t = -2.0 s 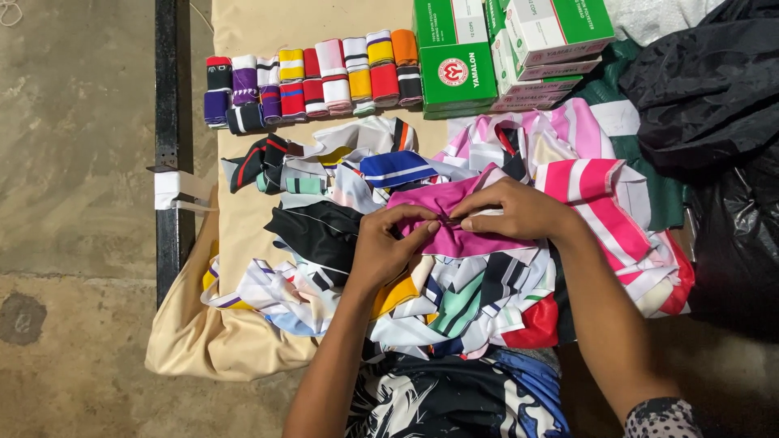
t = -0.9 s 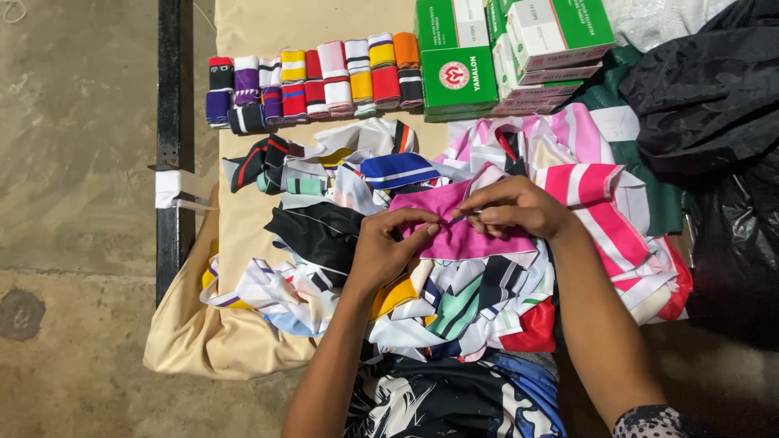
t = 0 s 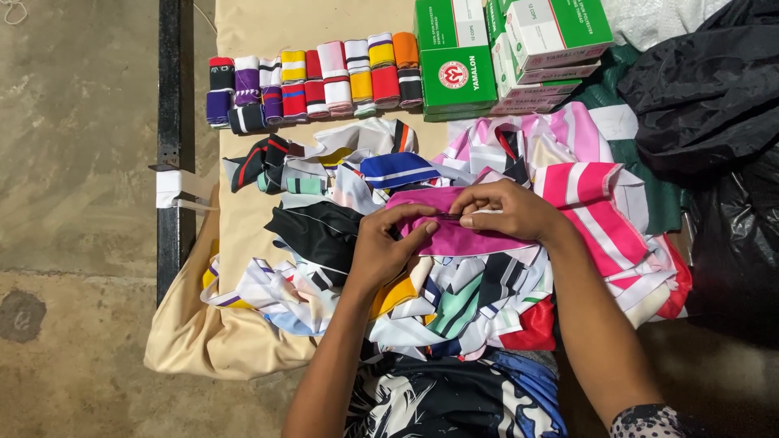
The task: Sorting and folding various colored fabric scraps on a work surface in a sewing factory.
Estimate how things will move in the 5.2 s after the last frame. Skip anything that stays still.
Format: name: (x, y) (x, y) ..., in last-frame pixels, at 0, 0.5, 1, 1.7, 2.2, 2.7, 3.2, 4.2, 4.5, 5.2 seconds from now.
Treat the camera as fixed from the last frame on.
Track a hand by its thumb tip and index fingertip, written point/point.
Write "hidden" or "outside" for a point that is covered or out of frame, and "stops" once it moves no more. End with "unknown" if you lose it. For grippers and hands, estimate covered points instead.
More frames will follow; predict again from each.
pink and black fabric strip: (446, 232) (446, 231) (445, 232) (448, 231) (446, 231) (446, 228) (446, 230) (442, 234) (487, 229) (453, 223)
small thread snips: (475, 214) (473, 214) (471, 214) (471, 215) (471, 218) (471, 213) (471, 215) (483, 216) (586, 229) (539, 218)
left hand: (436, 224)/(436, 205) (439, 224)/(438, 205) (439, 226)/(439, 206) (440, 227)/(442, 206) (440, 224)/(443, 206) (440, 228)/(442, 207) (440, 228)/(442, 207) (436, 242)/(434, 213) (416, 238)/(409, 219) (352, 199)/(355, 202)
right hand: (460, 222)/(451, 215) (457, 221)/(446, 219) (454, 221)/(441, 219) (453, 222)/(441, 220) (454, 223)/(442, 221) (453, 221)/(441, 218) (453, 221)/(440, 216) (456, 243)/(452, 223) (543, 244)/(543, 231) (502, 234)/(501, 226)

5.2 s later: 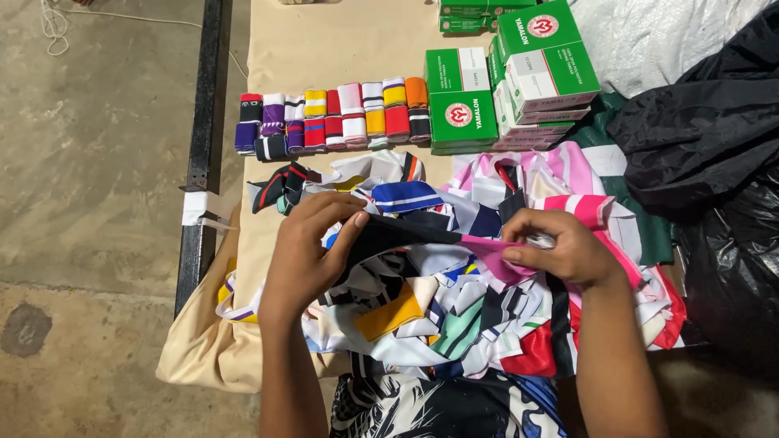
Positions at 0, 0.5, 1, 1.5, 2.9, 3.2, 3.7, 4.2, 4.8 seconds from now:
pink and black fabric strip: (458, 241) (442, 255) (443, 238) (451, 245) (476, 238) (484, 247) (472, 246) (465, 260) (454, 253)
small thread snips: (536, 240) (499, 234) (507, 234) (514, 227) (553, 238) (560, 238) (556, 242) (556, 243) (523, 225)
left hand: (368, 216)/(370, 219) (383, 213)/(380, 204) (458, 265)/(465, 255) (444, 256)/(434, 255) (491, 288)/(492, 271) (449, 256)/(469, 255) (438, 239)/(406, 203) (417, 220)/(436, 206) (425, 284)/(447, 265)
right hand: (502, 253)/(502, 246) (471, 248)/(470, 236) (477, 234)/(482, 229) (480, 233)/(481, 223) (511, 235)/(519, 229) (514, 234)/(521, 224) (514, 245)/(521, 235) (517, 249)/(520, 241) (490, 224)/(489, 216)

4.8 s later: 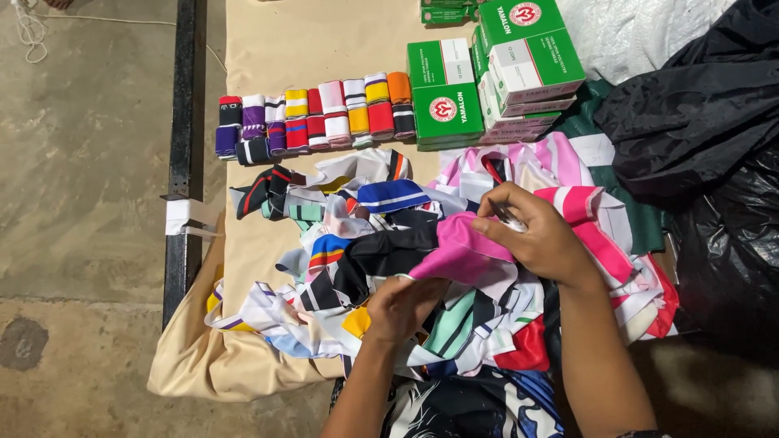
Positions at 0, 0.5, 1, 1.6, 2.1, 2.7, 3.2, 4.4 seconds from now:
pink and black fabric strip: (443, 253) (435, 244) (433, 236) (434, 232) (443, 228) (440, 220) (437, 219) (427, 213)
small thread snips: (511, 221) (496, 216) (490, 206) (483, 199) (490, 197) (489, 198) (487, 201) (466, 226)
left hand: (415, 285)/(437, 265) (415, 256)/(426, 269) (402, 253)/(386, 240) (413, 240)/(402, 204) (441, 237)/(452, 220) (447, 232)/(447, 216) (445, 234)/(441, 221) (436, 227)/(422, 197)
right hand: (478, 222)/(476, 213) (465, 217)/(463, 207) (462, 204)/(463, 193) (457, 202)/(463, 196) (458, 200)/(465, 197) (459, 199)/(465, 195) (460, 199)/(463, 196) (457, 233)/(441, 221)

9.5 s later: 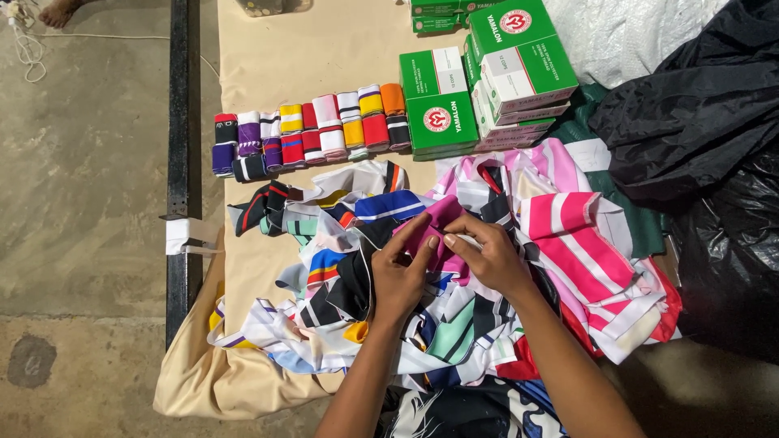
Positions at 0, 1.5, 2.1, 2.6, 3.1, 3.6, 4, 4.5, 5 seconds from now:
left hand: (436, 239)/(426, 211) (440, 241)/(428, 209) (444, 243)/(430, 210) (444, 245)/(430, 209) (446, 246)/(430, 209) (448, 248)/(428, 210) (449, 250)/(431, 210) (444, 248)/(426, 210) (424, 250)/(431, 218)

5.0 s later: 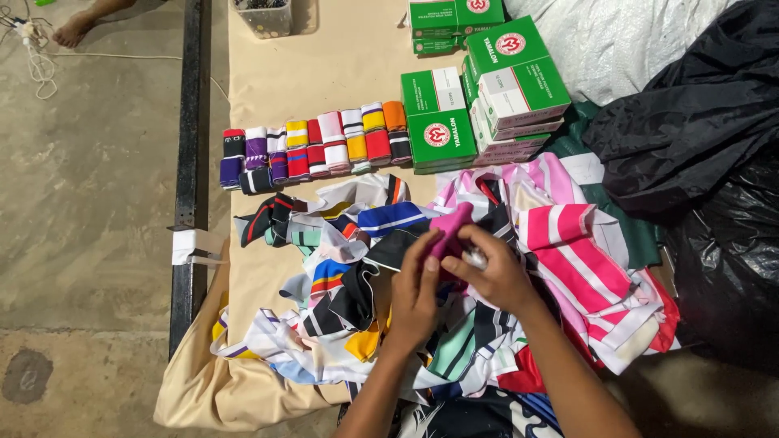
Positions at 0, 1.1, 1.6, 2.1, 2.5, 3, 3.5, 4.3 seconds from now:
pink and black fabric strip: (446, 238) (449, 255) (450, 259) (452, 261) (450, 265) (454, 267) (453, 266) (447, 260)
small thread snips: (472, 257) (488, 262) (489, 255) stops
left hand: (428, 258)/(435, 228) (416, 250)/(425, 235) (431, 256)/(431, 239) (442, 256)/(438, 237) (435, 259)/(443, 241) (445, 260)/(449, 248) (445, 258)/(445, 245) (435, 257)/(438, 239)
right hand: (446, 254)/(445, 241) (453, 265)/(468, 273) (453, 253)/(454, 238) stops

